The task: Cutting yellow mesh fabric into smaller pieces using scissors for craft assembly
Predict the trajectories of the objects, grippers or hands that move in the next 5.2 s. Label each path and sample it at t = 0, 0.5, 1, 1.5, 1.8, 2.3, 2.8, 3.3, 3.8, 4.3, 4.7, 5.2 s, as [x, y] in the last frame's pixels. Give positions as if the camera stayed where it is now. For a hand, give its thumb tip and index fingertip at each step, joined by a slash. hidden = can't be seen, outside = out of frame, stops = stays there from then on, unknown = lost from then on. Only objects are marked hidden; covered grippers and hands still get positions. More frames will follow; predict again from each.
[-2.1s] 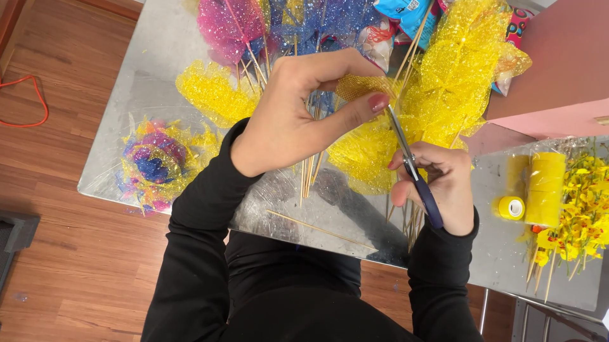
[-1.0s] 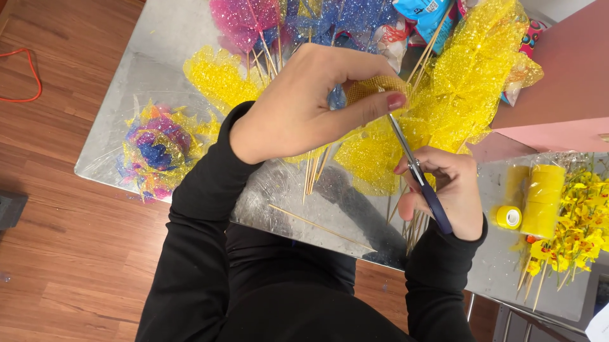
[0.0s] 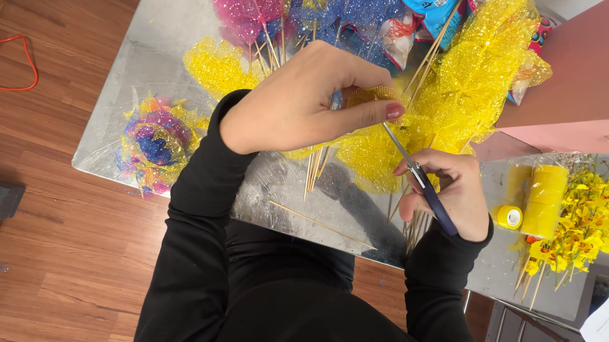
scissors with dark blue handles: [419, 176] [418, 176] [423, 175] [440, 180] [434, 178] [429, 176] [427, 177] [424, 180] [412, 180] stops
small piece of yellow glitter mesh: [376, 98] [377, 97] [394, 94] [444, 101] [427, 107] [416, 90] [410, 94] [401, 98] [373, 101] [364, 104] [364, 105] [368, 113]
left hand: [404, 109]/[360, 118] [404, 100]/[368, 120] [418, 93]/[432, 74] [444, 149]/[438, 117] [431, 128]/[431, 109] [426, 102]/[428, 95] [426, 105]/[429, 99] [420, 105]/[417, 108] [397, 110]/[382, 120] [389, 114]/[363, 123] [388, 115]/[349, 125] [386, 120]/[334, 127]
right hand: [396, 209]/[401, 179] [397, 216]/[399, 177] [392, 196]/[402, 175] [412, 209]/[418, 179] [414, 211]/[412, 179] [410, 217]/[408, 174] [411, 214]/[405, 176] [408, 211]/[405, 180] [394, 211]/[398, 185] [398, 220]/[395, 180] [387, 216]/[395, 183] [381, 204]/[397, 185]

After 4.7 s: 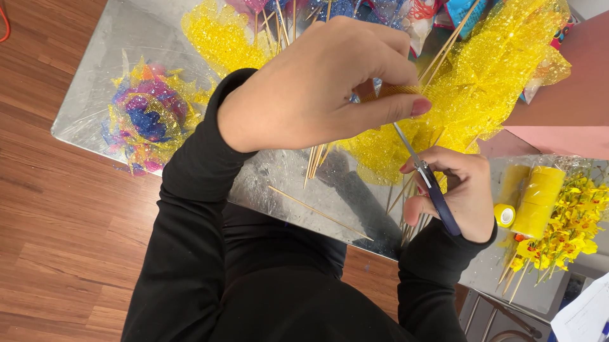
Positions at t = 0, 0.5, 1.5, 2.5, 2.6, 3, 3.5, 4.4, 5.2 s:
scissors with dark blue handles: [425, 177] [426, 177] [422, 173] [423, 173] [427, 176] [505, 168] [531, 179] [556, 184] [467, 183]
small piece of yellow glitter mesh: [402, 93] [402, 103] [398, 97] [403, 100] [407, 92] [469, 136] [480, 170] [486, 164] [494, 112]
left hand: [430, 108]/[379, 114] [422, 112]/[361, 115] [416, 105]/[371, 117] [423, 107]/[376, 118] [427, 100]/[400, 116] [469, 137]/[476, 136] [480, 175]/[486, 171] [478, 155]/[512, 168] [492, 134]/[528, 113]
right hand: [396, 211]/[407, 177] [391, 199]/[409, 180] [391, 205]/[405, 175] [394, 195]/[408, 181] [403, 201]/[414, 184] [451, 177]/[473, 158] [477, 172]/[497, 176] [499, 193]/[511, 169] [443, 235]/[444, 177]

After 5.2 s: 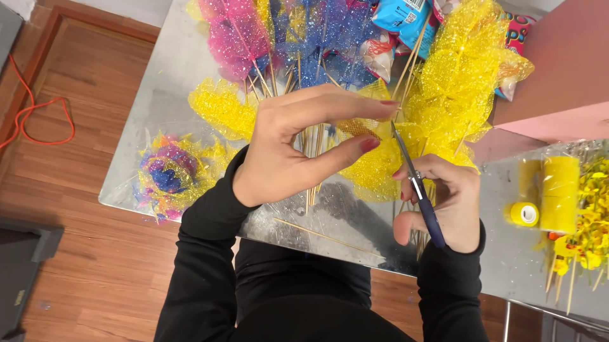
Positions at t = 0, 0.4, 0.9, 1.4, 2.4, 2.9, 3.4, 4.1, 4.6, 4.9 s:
scissors with dark blue handles: [416, 183] [415, 184] [413, 184] [411, 182] [411, 183] [408, 185] [404, 188] [416, 175] stops
small piece of yellow glitter mesh: [369, 122] [375, 123] [376, 125] [374, 129] [361, 135] [355, 141] [350, 152] [372, 120] [357, 107] [356, 119]
left hand: [377, 137]/[389, 117] [384, 140]/[400, 116] [387, 137]/[403, 113] [386, 143]/[403, 116] [372, 147]/[395, 125] [363, 154]/[388, 133] [351, 159]/[383, 144] [388, 142]/[385, 105] [375, 121]/[357, 75] [373, 131]/[359, 73]
right hand: [401, 233]/[400, 182] [401, 228]/[398, 183] [399, 220]/[395, 184] [385, 211]/[396, 186] [391, 218]/[396, 189] [384, 220]/[399, 194] [385, 215]/[395, 201] [394, 205]/[400, 180] [397, 221]/[399, 176] [394, 217]/[397, 176]

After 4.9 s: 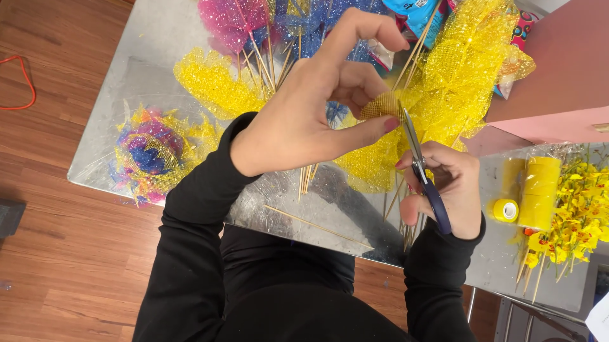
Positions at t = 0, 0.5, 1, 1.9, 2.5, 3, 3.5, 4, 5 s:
small piece of yellow glitter mesh: [383, 107] [368, 116] [361, 122] [354, 133] [392, 106] [406, 97] [407, 102] [403, 112] [412, 122]
left hand: [398, 122]/[396, 55] [378, 131]/[386, 54] [365, 134]/[382, 58] [354, 142]/[387, 73] [393, 116]/[413, 80] [406, 105]/[412, 68] [410, 108]/[410, 62] [409, 116]/[400, 62] [419, 124]/[384, 106]
right hand: [400, 212]/[402, 170] [389, 193]/[401, 177] [389, 194]/[400, 184] [401, 203]/[405, 189] [396, 206]/[415, 172] [405, 211]/[414, 170] [410, 215]/[403, 165] [438, 230]/[403, 168] [429, 210]/[403, 163]

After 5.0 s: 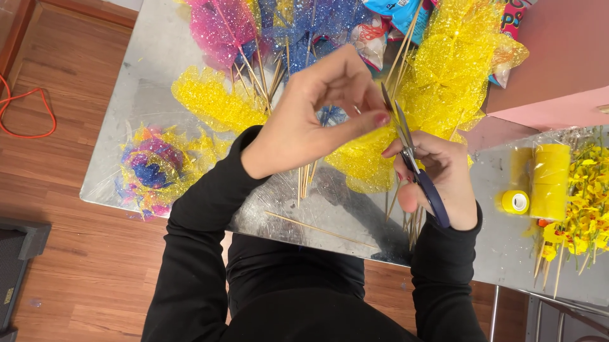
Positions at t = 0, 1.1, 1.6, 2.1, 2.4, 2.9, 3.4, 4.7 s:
scissors with dark blue handles: [410, 160] [404, 159] [405, 158] [404, 161] [403, 163] [404, 167] [402, 165] [382, 163]
small piece of yellow glitter mesh: [379, 118] [389, 118] [392, 117] [382, 119] [368, 123] [358, 131] [352, 129] [342, 170]
left hand: [387, 119]/[349, 104] [392, 121]/[353, 110] [392, 125]/[352, 103] [386, 127]/[344, 84] [377, 132]/[339, 79] [360, 140]/[339, 83] [356, 138]/[336, 80] [342, 173]/[357, 137]
right hand: [412, 203]/[389, 158] [401, 199]/[379, 154] [398, 192]/[380, 159] [395, 193]/[385, 160] [385, 194]/[383, 163] [378, 191]/[386, 169] [385, 208]/[383, 167] [357, 212]/[367, 176]

